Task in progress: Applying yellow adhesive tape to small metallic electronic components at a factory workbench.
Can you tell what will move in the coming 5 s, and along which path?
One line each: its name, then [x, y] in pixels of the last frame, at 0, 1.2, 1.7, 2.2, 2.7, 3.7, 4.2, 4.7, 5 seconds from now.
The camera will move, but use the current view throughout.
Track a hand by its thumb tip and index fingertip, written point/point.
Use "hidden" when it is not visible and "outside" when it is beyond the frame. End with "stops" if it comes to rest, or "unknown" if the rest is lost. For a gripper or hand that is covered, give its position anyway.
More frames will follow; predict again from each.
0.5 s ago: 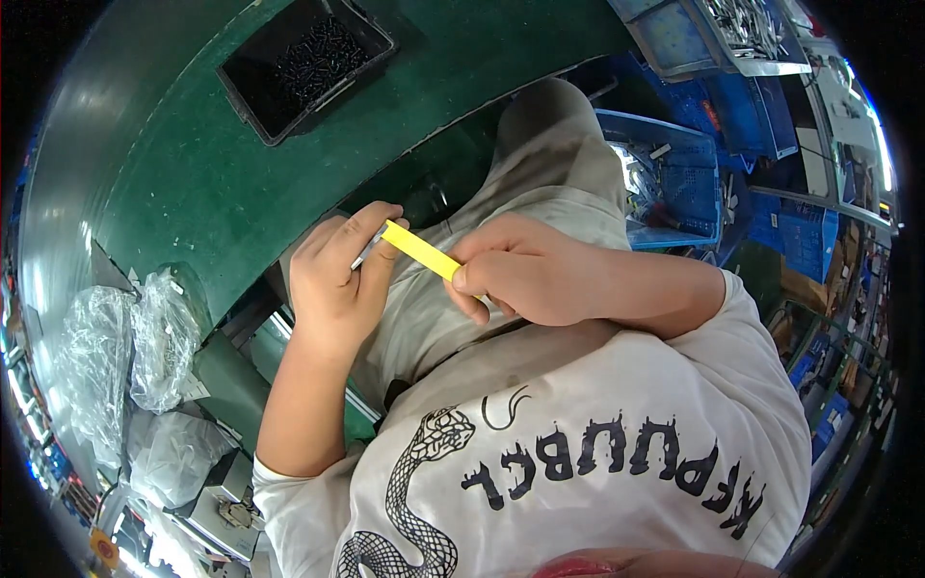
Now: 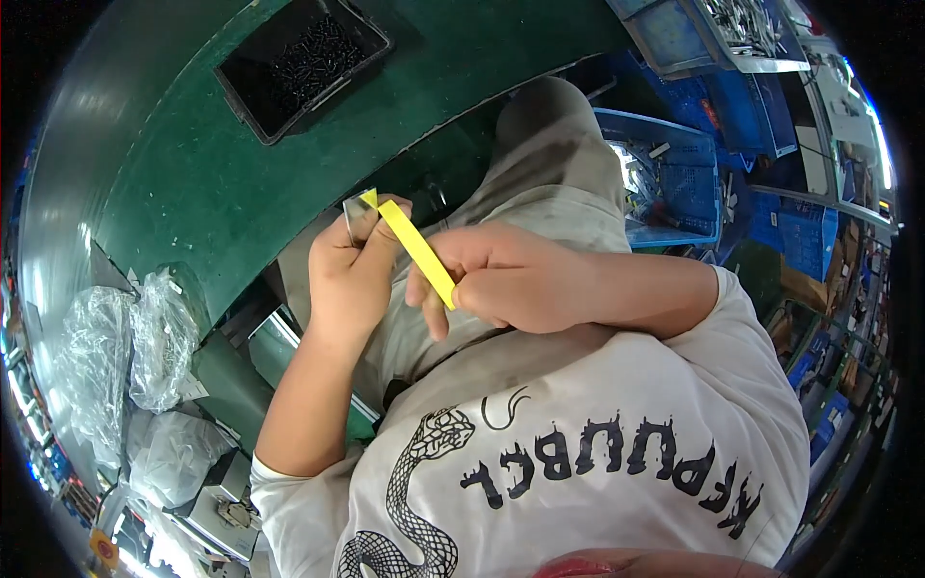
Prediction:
yellow tape roll: [419, 256] [424, 273] [408, 274] [412, 297] [424, 293] [425, 280] stops
small flat metallic component: [358, 215] [367, 242] [346, 240] [357, 260] [368, 282] [371, 272] stops
left hand: [396, 212]/[402, 208] [395, 229]/[393, 215] [389, 226]/[398, 218] [393, 237]/[398, 223] [386, 256]/[388, 221] stops
right hand: [465, 301]/[420, 306] [464, 323]/[399, 311] [468, 335]/[408, 337] [472, 361]/[408, 364] [481, 338]/[418, 360] [478, 326]/[430, 352] [483, 323]/[429, 351] [476, 319]/[429, 351] [477, 319]/[428, 351]

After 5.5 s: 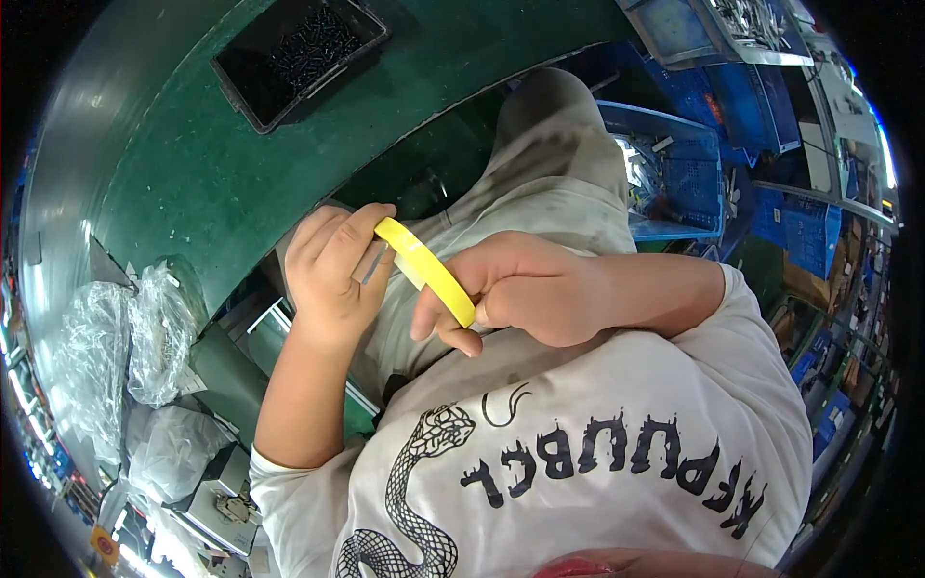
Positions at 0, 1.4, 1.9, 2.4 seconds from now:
yellow tape roll: [428, 270] [427, 271] [425, 294] [425, 304]
left hand: [386, 242]/[386, 206] [383, 244]/[384, 208] [415, 242]/[415, 222] [418, 249]/[421, 226]
right hand: [483, 323]/[421, 342] [478, 323]/[420, 338] [460, 347]/[380, 324] [461, 364]/[384, 353]

